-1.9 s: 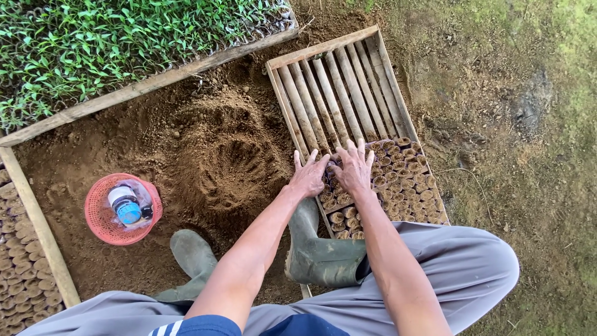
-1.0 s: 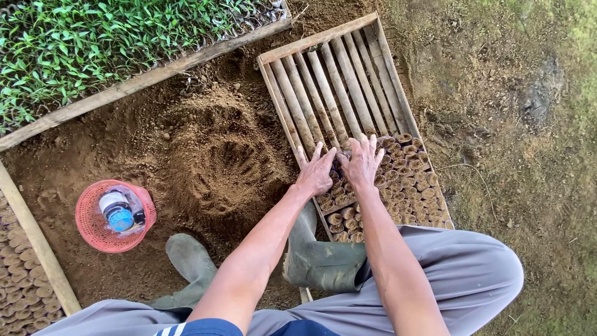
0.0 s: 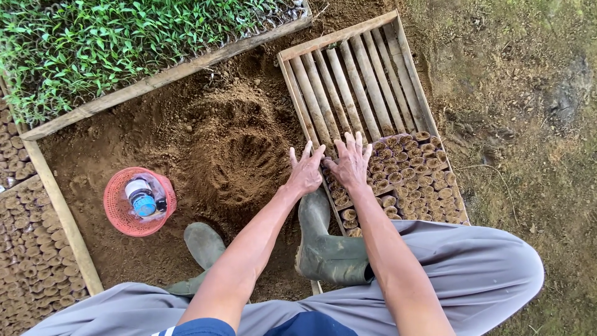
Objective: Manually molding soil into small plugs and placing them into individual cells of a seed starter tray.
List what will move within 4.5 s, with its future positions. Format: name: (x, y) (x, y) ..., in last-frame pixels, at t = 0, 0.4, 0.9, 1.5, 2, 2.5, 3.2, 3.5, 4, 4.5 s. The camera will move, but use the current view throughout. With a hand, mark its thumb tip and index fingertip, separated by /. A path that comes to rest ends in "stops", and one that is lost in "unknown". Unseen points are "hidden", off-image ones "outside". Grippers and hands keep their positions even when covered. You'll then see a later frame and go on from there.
left hand: (312, 172)/(323, 145) (307, 170)/(315, 152) (311, 173)/(319, 160) (310, 173)/(320, 161) (310, 176)/(324, 159) (309, 179)/(324, 159) (262, 163)/(264, 168) (244, 186)/(241, 192) (215, 194)/(218, 204) (188, 205)/(187, 201)
right hand: (326, 159)/(336, 143) (328, 161)/(324, 157) (329, 161)/(327, 160) (329, 161)/(328, 161) (338, 163)/(336, 160) (330, 157)/(339, 152) (285, 163)/(279, 167) (260, 178)/(261, 179) (224, 183)/(233, 182) (179, 177)/(184, 175)

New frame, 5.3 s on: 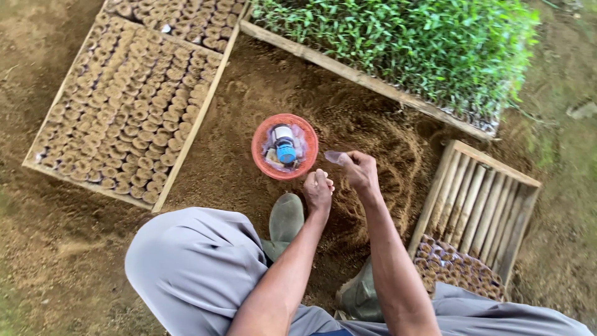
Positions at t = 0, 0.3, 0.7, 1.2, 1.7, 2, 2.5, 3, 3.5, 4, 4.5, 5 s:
small translucent plastic seedling bag: (334, 157) (366, 188) (386, 203) (377, 198) (366, 195) (370, 197) (373, 202) (376, 201) (387, 199) (382, 200) (358, 185) (359, 187)
left hand: (318, 171)/(326, 176) (350, 173)/(369, 178) (375, 189)/(378, 193) (363, 183)/(369, 189) (358, 181)/(363, 187) (369, 188)/(366, 193) (370, 189)/(369, 194) (367, 191)/(367, 194) (385, 200)/(383, 202) (374, 198)/(375, 204) (356, 190)/(350, 191) (357, 188)/(352, 192)
right hand: (340, 159)/(338, 161) (380, 189)/(376, 194) (395, 205)/(393, 211) (396, 210)/(395, 205) (380, 202)/(380, 204) (377, 204)/(377, 205) (380, 207)/(376, 209) (389, 205)/(384, 210) (391, 205)/(385, 210) (391, 207)/(387, 210) (363, 193)/(365, 185) (373, 194)/(374, 188)

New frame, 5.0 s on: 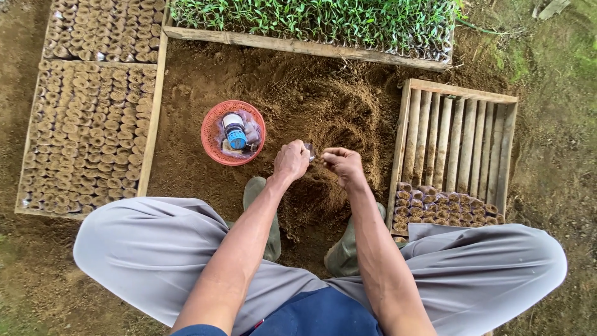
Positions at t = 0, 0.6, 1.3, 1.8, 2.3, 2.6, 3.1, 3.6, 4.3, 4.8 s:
small translucent plastic seedling bag: (310, 152) (319, 151) (323, 152) (323, 152) (326, 153) (321, 148) (320, 146) (321, 146) (318, 145) (309, 145)
left hand: (307, 154)/(305, 159) (317, 153)/(316, 159) (320, 154)/(321, 159) (322, 156)/(323, 160) (320, 144)/(328, 141) (310, 138)/(319, 135) (315, 136)/(323, 134) (314, 136)/(325, 136) (313, 132)/(323, 135) (303, 132)/(313, 134)

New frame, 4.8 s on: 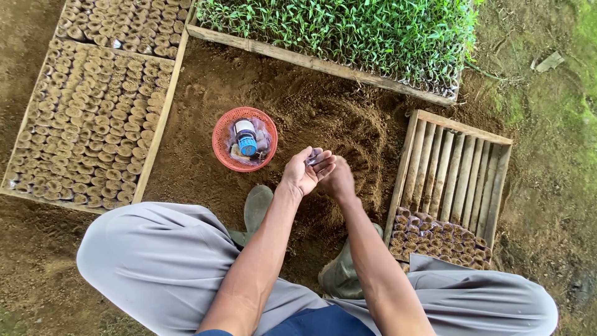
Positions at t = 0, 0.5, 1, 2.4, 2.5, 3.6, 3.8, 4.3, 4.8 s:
small translucent plastic seedling bag: (312, 159) (313, 153) (320, 155) (325, 155) (324, 154) (328, 159) (328, 161) (334, 164) (336, 159)
left hand: (308, 145)/(319, 148) (303, 139)/(316, 144) (311, 140)/(323, 146) (316, 140)/(329, 143) (316, 140)/(328, 142) (323, 144)/(335, 146) (318, 142)/(329, 147) (325, 152)/(340, 157) (331, 143)/(342, 141)
right hand: (319, 172)/(318, 166) (332, 170)/(333, 166) (339, 149)/(338, 146) (336, 146)/(332, 142) (335, 150)/(333, 144) (331, 161)/(332, 158) (333, 159)/(334, 156) (340, 169)/(339, 172) (334, 167)/(337, 165)

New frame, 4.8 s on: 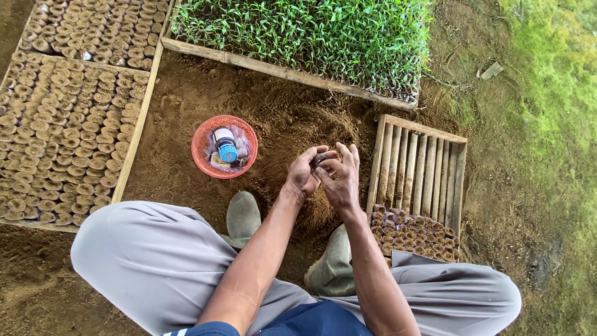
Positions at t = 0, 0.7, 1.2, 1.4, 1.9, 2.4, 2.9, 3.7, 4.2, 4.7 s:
small translucent plastic seedling bag: (319, 161) (320, 162) (321, 157) (311, 154) (304, 150) (312, 149) (313, 148) stops
left hand: (313, 148)/(323, 145) (316, 143)/(328, 143) (314, 143)/(325, 147) (303, 143)/(317, 145) (293, 140)/(306, 141) (299, 137)/(313, 137) (305, 138)/(316, 137) stops
right hand: (318, 168)/(321, 166) (329, 153)/(330, 154) (334, 140)/(335, 139) (335, 152)/(337, 146) (301, 187)/(298, 184) (336, 150)/(336, 146) (332, 140)/(327, 137) (330, 150)/(323, 148) (329, 161)/(321, 155) (315, 161)/(316, 157)

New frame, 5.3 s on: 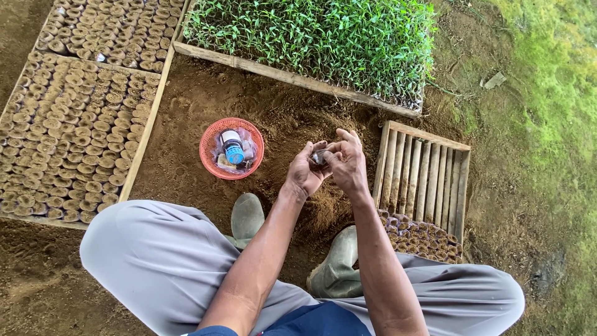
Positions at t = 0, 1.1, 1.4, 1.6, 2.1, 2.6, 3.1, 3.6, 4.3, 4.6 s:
small translucent plastic seedling bag: (318, 159) (318, 161) (320, 157) (325, 156) (328, 157) (326, 163) (326, 160) (325, 160) (305, 155) (308, 156)
left hand: (308, 143)/(322, 143) (309, 145)/(324, 147) (308, 143)/(325, 144) (314, 146)/(325, 141) (317, 147)/(324, 141) (314, 145)/(326, 149) (316, 151)/(330, 151) (315, 149)/(329, 149) (292, 145)/(309, 145) (293, 144)/(309, 145)
right hand: (326, 153)/(327, 152) (331, 170)/(322, 155) (329, 167)/(325, 160) (331, 164)/(331, 161) (337, 166)/(338, 144) (330, 161)/(331, 159) (330, 167)/(331, 165) (326, 166)/(324, 157) (308, 174)/(309, 172) (309, 179)/(313, 177)

